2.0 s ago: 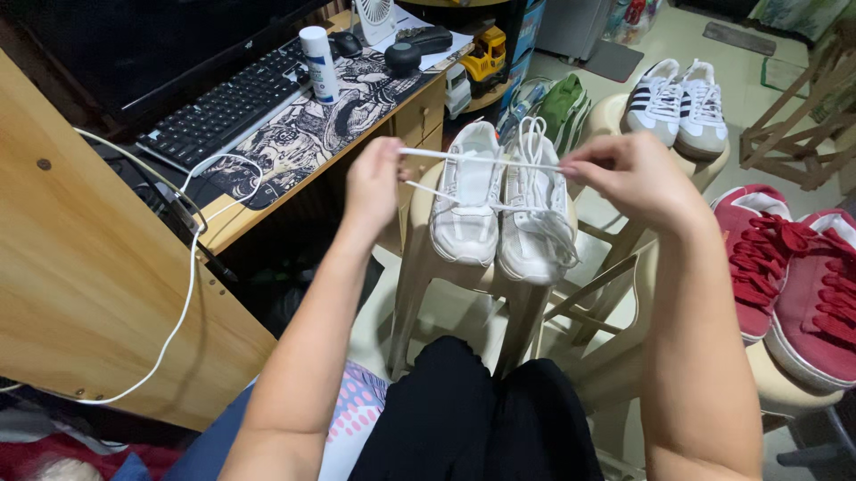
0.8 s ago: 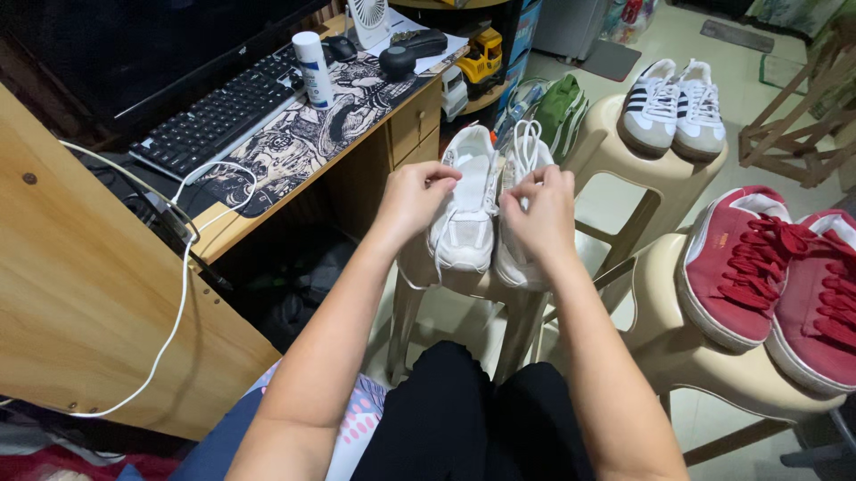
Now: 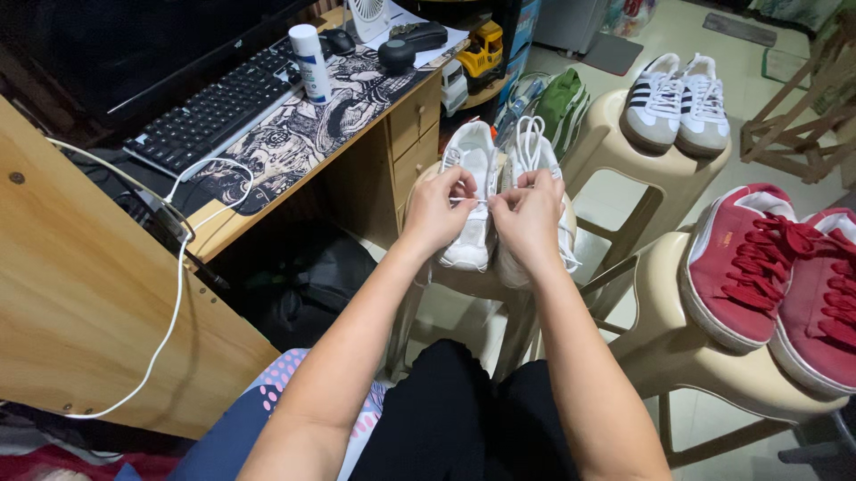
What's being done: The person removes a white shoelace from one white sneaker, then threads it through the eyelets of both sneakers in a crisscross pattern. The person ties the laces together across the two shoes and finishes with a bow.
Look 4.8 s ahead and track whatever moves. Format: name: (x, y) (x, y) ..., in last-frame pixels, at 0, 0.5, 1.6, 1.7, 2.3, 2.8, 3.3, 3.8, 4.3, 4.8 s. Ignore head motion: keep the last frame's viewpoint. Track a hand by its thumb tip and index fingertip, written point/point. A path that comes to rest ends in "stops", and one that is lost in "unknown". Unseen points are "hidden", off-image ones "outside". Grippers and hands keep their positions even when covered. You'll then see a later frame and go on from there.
white shoelace: (473, 204) (479, 202) (489, 210) (499, 199) (501, 203) (522, 206) (522, 192) (507, 210) (485, 196) (492, 224)
left hand: (474, 202)/(469, 190) (481, 201)/(474, 189) (450, 151)/(465, 166) (449, 151)/(463, 168) (459, 165)/(470, 179) (514, 199)/(529, 179) (491, 199)/(501, 184) (505, 225)/(502, 159) (423, 197)/(430, 193) (471, 251)/(470, 246)
right hand: (492, 202)/(499, 202) (494, 203)/(499, 198) (541, 187)/(545, 181) (601, 159)/(609, 161) (616, 188)/(620, 183) (539, 219)/(545, 213) (573, 181)/(567, 206) (531, 187)/(524, 204) (601, 177)/(590, 185) (616, 127)/(615, 125)

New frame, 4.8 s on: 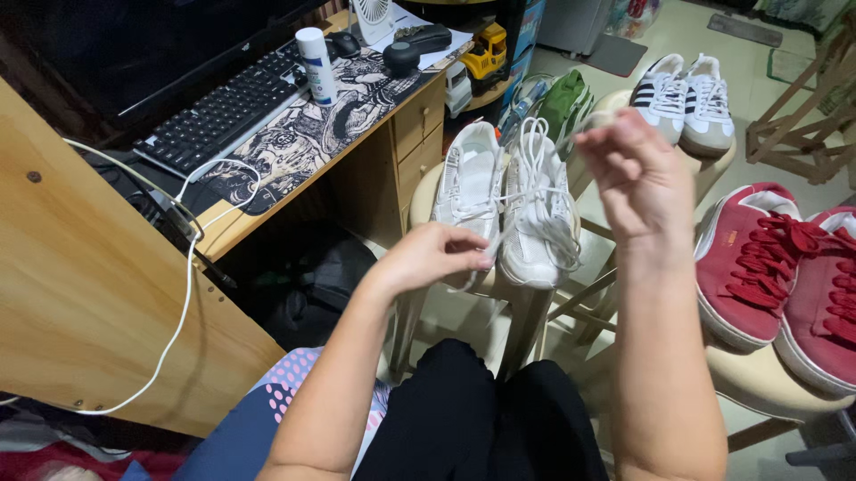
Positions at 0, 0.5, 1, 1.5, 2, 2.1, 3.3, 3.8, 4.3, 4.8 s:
white shoelace: (498, 220) (466, 218) (456, 222) (454, 224) (457, 221) (456, 220) (463, 215) (461, 216) (450, 215) (452, 207)
left hand: (477, 248)/(476, 243) (462, 186)/(443, 190) (452, 186)/(450, 192) (449, 187)/(449, 192) (449, 188)/(448, 189) (449, 198)/(448, 189) (452, 215)/(445, 210) (455, 211)/(453, 211) (435, 200)/(443, 209) (423, 206)/(418, 188)
right hand: (623, 122)/(622, 120) (493, 165)/(490, 143) (475, 194)/(472, 178) (468, 192)/(470, 188) (459, 199)/(463, 194) (461, 202)/(461, 195) (479, 229)/(491, 223) (476, 225)/(495, 216) (480, 214)/(472, 216) (508, 198)/(503, 187)

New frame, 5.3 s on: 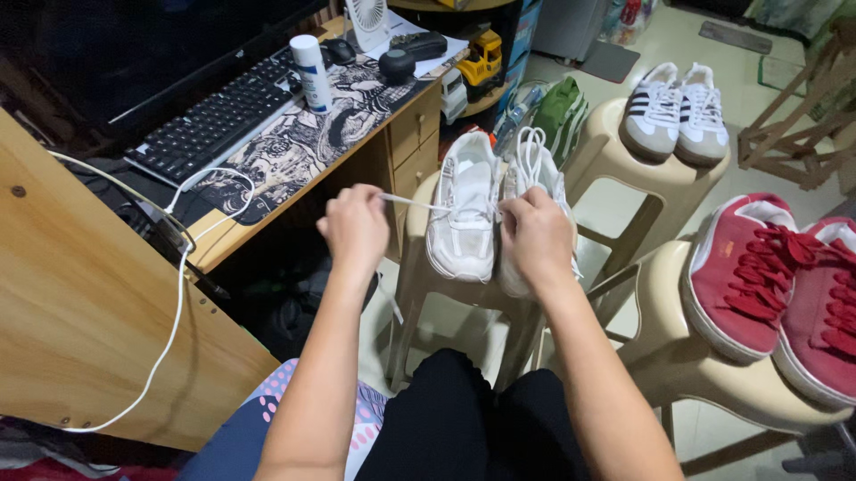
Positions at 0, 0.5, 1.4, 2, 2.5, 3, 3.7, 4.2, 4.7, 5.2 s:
white shoelace: (441, 208) (458, 213) (480, 217) (493, 222) (455, 217) (480, 219) (481, 210) (486, 209) (507, 203) (477, 209)
left hand: (384, 199)/(380, 189) (406, 204)/(403, 208) (453, 225)/(460, 226) (472, 231)/(482, 221) (440, 182)/(450, 181) (476, 203)/(473, 202) (482, 204)/(479, 200) (486, 204)/(483, 199) (456, 174)/(470, 176) (435, 164)/(464, 173)
right hand: (505, 215)/(501, 209) (498, 215)/(501, 211) (518, 215)/(511, 212) (463, 247)/(461, 256) (497, 204)/(500, 201) (495, 207)/(501, 205) (498, 206)/(499, 198) (496, 207)/(500, 200) (622, 173)/(622, 174) (501, 209)/(505, 200)

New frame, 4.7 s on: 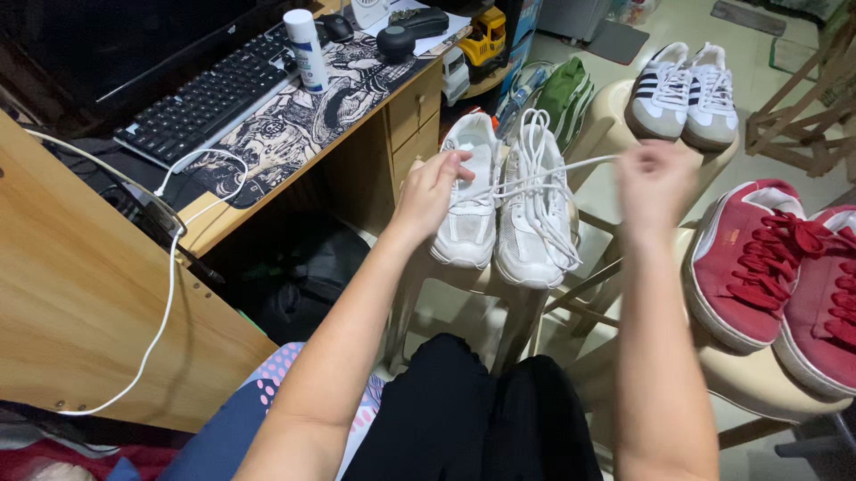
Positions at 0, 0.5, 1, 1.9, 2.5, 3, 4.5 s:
white shoelace: (506, 187) (475, 193) (509, 182) (498, 189) (514, 191) (499, 194) (454, 215)
left hand: (453, 155)/(468, 158) (432, 144)/(462, 155) (431, 144)/(459, 154) (480, 193)/(487, 179) (476, 192)/(479, 176) (463, 209)/(475, 193) (448, 171)/(439, 177)
right hand: (625, 157)/(626, 159) (499, 193)/(503, 184) (647, 146)/(652, 143) (524, 199)/(525, 190) (601, 186)/(599, 175) (592, 199)/(581, 190) (465, 186)/(465, 184)

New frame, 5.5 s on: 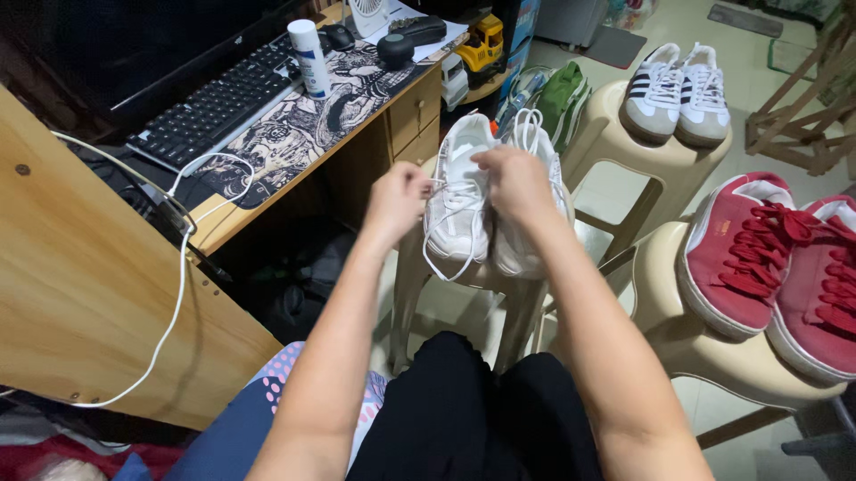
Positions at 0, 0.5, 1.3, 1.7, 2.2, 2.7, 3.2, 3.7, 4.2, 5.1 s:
white shoelace: (457, 206) (463, 201) (467, 188) (452, 186) (466, 190) (466, 229) (490, 191) (491, 205) (480, 213) (479, 213)
left hand: (418, 177)/(418, 179) (417, 188)/(409, 167) (446, 190)/(438, 183) (402, 182)/(393, 176) (435, 184)/(427, 189) (449, 184)/(458, 181) (418, 219)/(420, 226) (490, 160)/(499, 146) (488, 172)/(499, 162) (489, 171)/(498, 163)
right hand: (489, 174)/(471, 162) (502, 173)/(483, 162) (502, 175)/(484, 166) (507, 172)/(490, 160) (501, 185)/(504, 178) (465, 207)/(462, 199) (659, 137)/(645, 134) (528, 172)/(521, 159) (503, 172)/(507, 166) (497, 173)/(504, 177)

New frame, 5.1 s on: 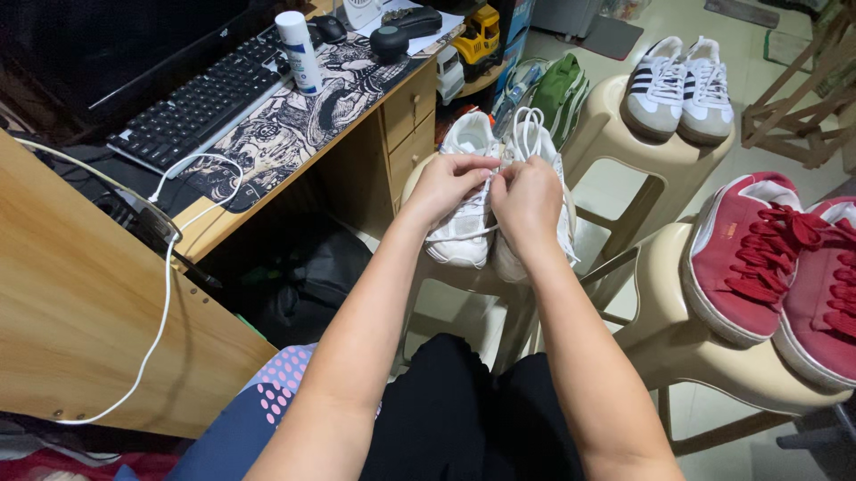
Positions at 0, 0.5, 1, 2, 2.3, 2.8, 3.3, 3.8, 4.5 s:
white shoelace: (477, 218) (478, 214) (479, 214) (487, 222) (487, 220) (499, 178) (475, 186) (489, 174) (513, 203)
left hand: (488, 174)/(497, 165) (483, 173)/(488, 163) (486, 173)/(486, 167) (493, 186)/(487, 172) (491, 180)/(489, 169) (445, 190)/(425, 171) (486, 235)/(410, 183) (485, 237)/(422, 186) (478, 209)/(485, 197)
right hand: (497, 177)/(504, 180) (496, 187)/(499, 179) (493, 182)/(502, 181) (495, 161)/(507, 165) (507, 151)/(510, 159) (673, 98)/(660, 96) (506, 159)/(507, 149) (563, 144)/(569, 125) (598, 214)/(581, 239)

